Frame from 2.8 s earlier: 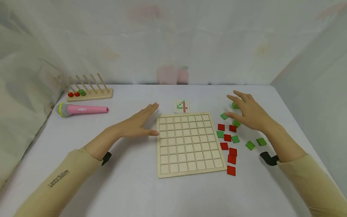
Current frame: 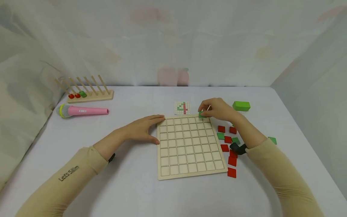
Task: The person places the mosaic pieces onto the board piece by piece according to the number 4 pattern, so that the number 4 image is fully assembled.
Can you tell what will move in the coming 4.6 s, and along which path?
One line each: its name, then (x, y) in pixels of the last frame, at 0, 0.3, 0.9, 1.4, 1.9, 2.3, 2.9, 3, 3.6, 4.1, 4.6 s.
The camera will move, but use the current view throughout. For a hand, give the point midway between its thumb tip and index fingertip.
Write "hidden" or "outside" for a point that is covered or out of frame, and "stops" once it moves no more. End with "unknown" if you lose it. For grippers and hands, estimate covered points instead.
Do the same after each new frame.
green square mosaic tile: (201, 115) (195, 117) (193, 120) stops
right hand: (196, 114) (191, 115) (188, 118) (188, 119) (188, 119) (189, 118) (206, 119) (209, 120) (218, 132) (219, 136) (217, 137)

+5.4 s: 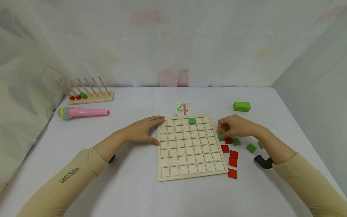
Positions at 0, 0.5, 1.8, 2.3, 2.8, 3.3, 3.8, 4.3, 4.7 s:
green square mosaic tile: (220, 137) (217, 130) (187, 122) (186, 125) (186, 128) stops
right hand: (218, 137) (216, 130) (184, 122) (182, 123) (182, 126) (182, 127) (182, 125) (201, 115) (218, 116)

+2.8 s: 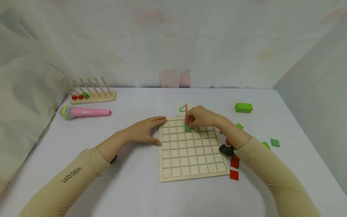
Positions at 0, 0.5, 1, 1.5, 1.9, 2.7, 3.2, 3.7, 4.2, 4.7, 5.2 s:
lime green square mosaic tile: (240, 127) (240, 127) (240, 127) (240, 127) (240, 127) (240, 127) (239, 127) (240, 128) (242, 127) (228, 119) (205, 123)
right hand: (184, 127) (184, 127) (184, 125) (203, 116) (220, 116) (237, 129) (236, 130) (237, 130) (239, 127) (226, 120) (202, 123)

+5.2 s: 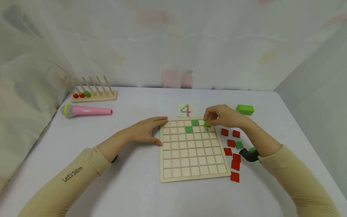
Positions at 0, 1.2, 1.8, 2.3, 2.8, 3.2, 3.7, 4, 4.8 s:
lime green square mosaic tile: (207, 124) (183, 134) (182, 137) stops
right hand: (203, 124) (179, 131) (178, 135) (178, 136) (182, 129) (201, 126) (240, 132) (249, 135) (252, 151)

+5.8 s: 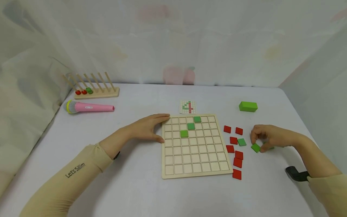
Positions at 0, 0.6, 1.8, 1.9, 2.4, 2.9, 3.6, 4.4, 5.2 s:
lime green square mosaic tile: (255, 148) (250, 140) (193, 132) (191, 133) (183, 133) (177, 140) stops
right hand: (254, 149) (249, 139) (188, 131) (187, 132) (179, 134) (173, 139) (173, 141) (172, 142) (179, 128)

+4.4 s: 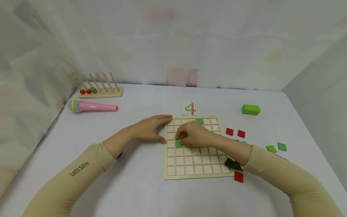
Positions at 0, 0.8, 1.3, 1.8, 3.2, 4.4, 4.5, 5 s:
green square mosaic tile: (243, 143) (243, 143) (243, 143) (243, 143) (243, 143) (245, 141) (244, 139) (234, 135)
right hand: (174, 143) (181, 129) (205, 116) (226, 118) (242, 147) (244, 140) (244, 139) (231, 136)

